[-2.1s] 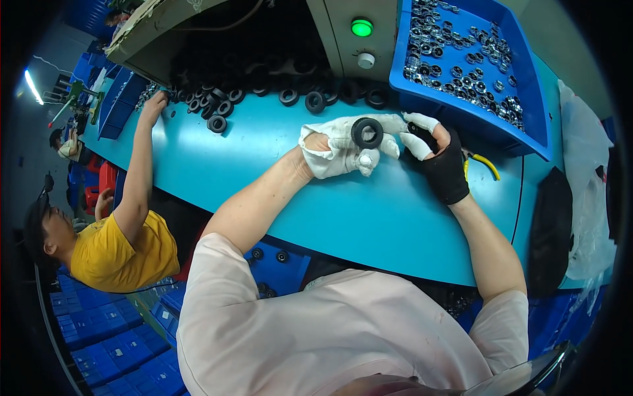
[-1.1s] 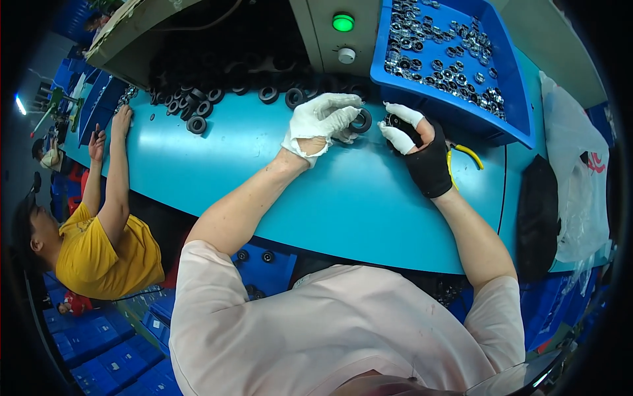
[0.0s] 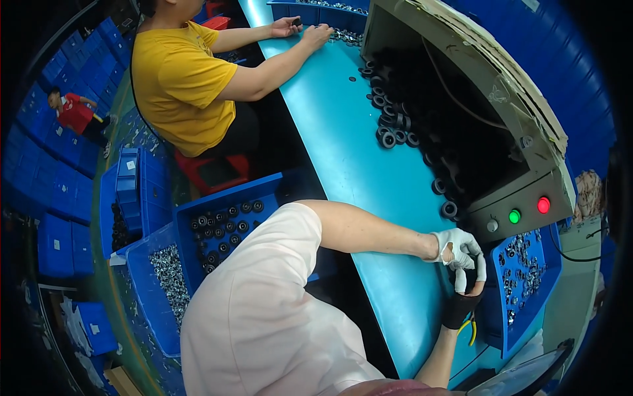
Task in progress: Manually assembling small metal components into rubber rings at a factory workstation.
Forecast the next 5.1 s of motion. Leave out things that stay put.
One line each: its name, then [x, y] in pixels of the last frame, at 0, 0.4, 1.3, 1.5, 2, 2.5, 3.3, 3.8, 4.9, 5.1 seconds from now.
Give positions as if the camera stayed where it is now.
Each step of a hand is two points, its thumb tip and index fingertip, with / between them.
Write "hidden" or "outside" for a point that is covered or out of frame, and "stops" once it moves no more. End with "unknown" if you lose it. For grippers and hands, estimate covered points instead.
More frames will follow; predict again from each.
black rubber ring: hidden hidden [454, 269] [452, 266] [450, 272] [456, 268] [459, 262] [458, 263] [463, 244] hidden
left hand: [469, 269]/[474, 254] [460, 274]/[463, 264] [453, 262]/[452, 256] [455, 256]/[449, 259] [451, 266]/[450, 262] [456, 261]/[454, 261] [462, 254]/[459, 253] [460, 253]/[460, 252] [455, 248]/[460, 237] [452, 244]/[451, 239]
right hand: [462, 270]/[480, 256] [452, 275]/[465, 262] [442, 266]/[456, 256] [442, 265]/[452, 259] [439, 267]/[451, 265] [446, 268]/[455, 266] [451, 265]/[460, 259] [450, 265]/[461, 257] [465, 252]/[462, 250] [466, 254]/[461, 254]

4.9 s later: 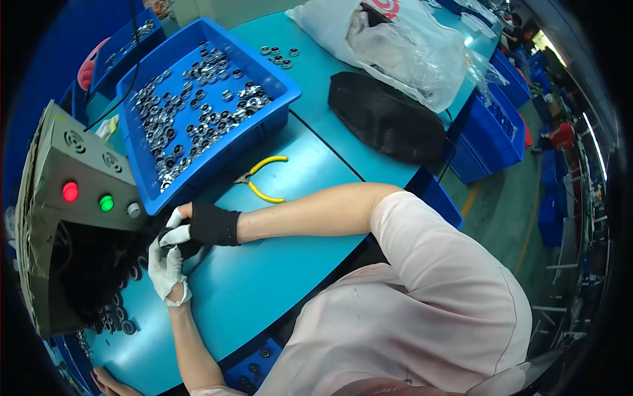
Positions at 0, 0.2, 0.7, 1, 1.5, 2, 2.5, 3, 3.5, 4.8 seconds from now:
black rubber ring: [166, 238] hidden hidden hidden hidden [180, 234] [183, 233] [178, 237] [175, 235] outside
chrome wheel hub: hidden hidden hidden hidden hidden [180, 234] [183, 233] [179, 234] [175, 235] outside
left hand: [172, 246]/[165, 232] [172, 249]/[172, 242] [150, 252]/[155, 242] [154, 253]/[154, 238] [167, 253]/[168, 241] [167, 241]/[173, 228] [174, 237]/[179, 225] [181, 239]/[182, 231] [152, 236]/[176, 231] [243, 390]/[242, 386]
right hand: [169, 241]/[171, 238] [167, 248]/[174, 241] [175, 270]/[179, 250] [177, 271]/[184, 254] [181, 274]/[196, 262] [188, 251]/[187, 243] [192, 250]/[189, 244] [193, 249]/[192, 243] [187, 243]/[188, 238] [178, 133]/[174, 118]

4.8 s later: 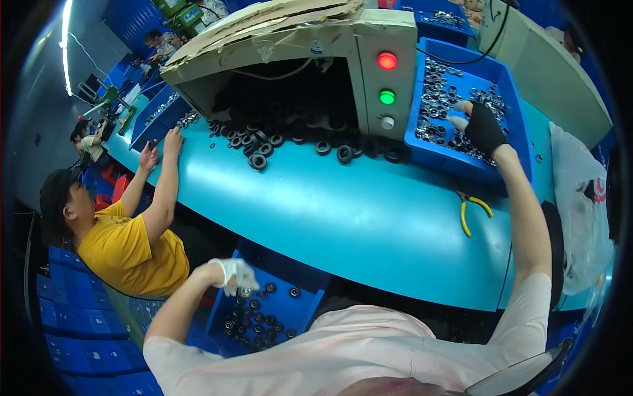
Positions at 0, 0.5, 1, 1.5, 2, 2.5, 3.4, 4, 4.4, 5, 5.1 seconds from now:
black rubber ring: hidden hidden hidden hidden [401, 173] [400, 180] [401, 176] [387, 168] [376, 162] [402, 175] [405, 179]
chrome wheel hub: hidden hidden hidden hidden [421, 169] [417, 175] [420, 173] [390, 166] [365, 160] [399, 182] [403, 184]
left hand: [252, 288]/[255, 286] [304, 93]/[311, 81] [340, 68]/[341, 54] [299, 93]/[300, 88] [397, 166]/[399, 162] [393, 169]/[398, 170] [394, 168]/[397, 164] [402, 173]/[404, 169] [354, 151]/[388, 149] [398, 181]/[397, 165] [401, 187]/[401, 170]
right hand: [450, 121]/[453, 109] [437, 140]/[435, 126] [440, 134]/[439, 131] [441, 119]/[441, 102] [420, 182]/[424, 164] [416, 186]/[418, 169] [418, 184]/[420, 167] [403, 193]/[405, 171] [410, 190]/[410, 172] [398, 194]/[404, 173] [399, 194]/[406, 175]

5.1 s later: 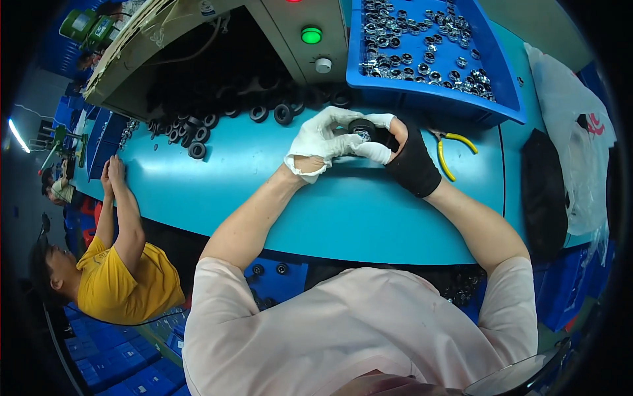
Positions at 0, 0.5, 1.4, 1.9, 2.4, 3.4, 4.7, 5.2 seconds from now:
black rubber ring: [362, 130] hidden hidden [366, 133] [349, 143] hidden hidden [360, 133]
left hand: [359, 140]/[355, 119] [364, 134]/[371, 128] [359, 128]/[360, 129] [356, 128]/[356, 118] [356, 146]/[352, 109] [328, 120]/[325, 96] [334, 130]/[334, 135] [343, 122]/[353, 135]
right hand: [358, 151]/[362, 124] [375, 142]/[375, 128] [366, 140]/[369, 127] [361, 144]/[363, 120] [357, 158]/[352, 117] [332, 149]/[332, 124] [352, 146]/[348, 136] [363, 156]/[359, 120]

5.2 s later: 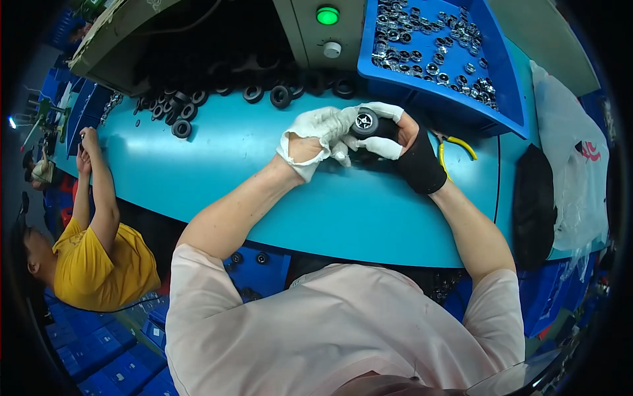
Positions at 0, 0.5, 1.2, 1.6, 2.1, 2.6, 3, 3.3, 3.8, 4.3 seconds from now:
left hand: [349, 108]/[356, 124] [356, 117]/[357, 127] [359, 134]/[362, 98] [354, 133]/[355, 86] [354, 133]/[353, 85] [352, 134]/[351, 87] [356, 135]/[354, 90] [352, 110]/[356, 109] [347, 102]/[359, 121] [353, 106]/[360, 115]
right hand: [365, 147]/[365, 109] [364, 148]/[361, 112] [375, 130]/[372, 105] [374, 133]/[376, 100] [371, 133]/[380, 92] [368, 132]/[376, 94] [368, 132]/[375, 94] [372, 128]/[368, 106] [368, 130]/[366, 110] [361, 130]/[365, 98]

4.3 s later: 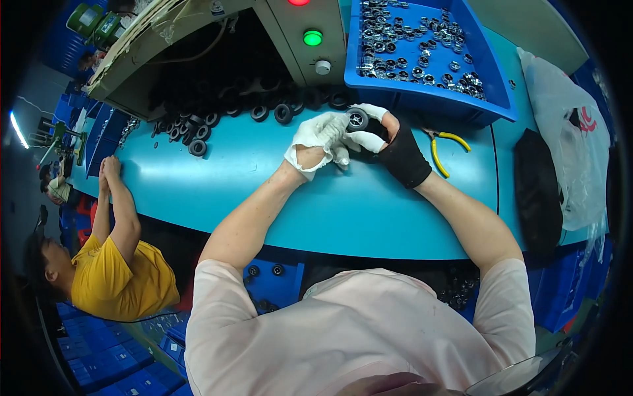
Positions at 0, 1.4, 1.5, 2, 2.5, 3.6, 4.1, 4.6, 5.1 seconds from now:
black rubber ring: hidden hidden hidden hidden hidden hidden [298, 113] [319, 126] [329, 124]
left hand: [343, 118]/[353, 125] [240, 59]/[222, 46] [253, 44]/[246, 29] [246, 32]/[241, 24] [258, 47]/[250, 34] [240, 45]/[248, 42] [299, 111]/[304, 95] [325, 119]/[330, 106] [325, 124]/[336, 114]
right hand: [354, 139]/[355, 110] [350, 166]/[335, 153] [350, 165]/[337, 154] [350, 178]/[335, 153] [351, 167]/[339, 147] [381, 63]/[373, 58] [382, 53]/[381, 51] [386, 53]/[386, 43] [381, 153]/[377, 132]

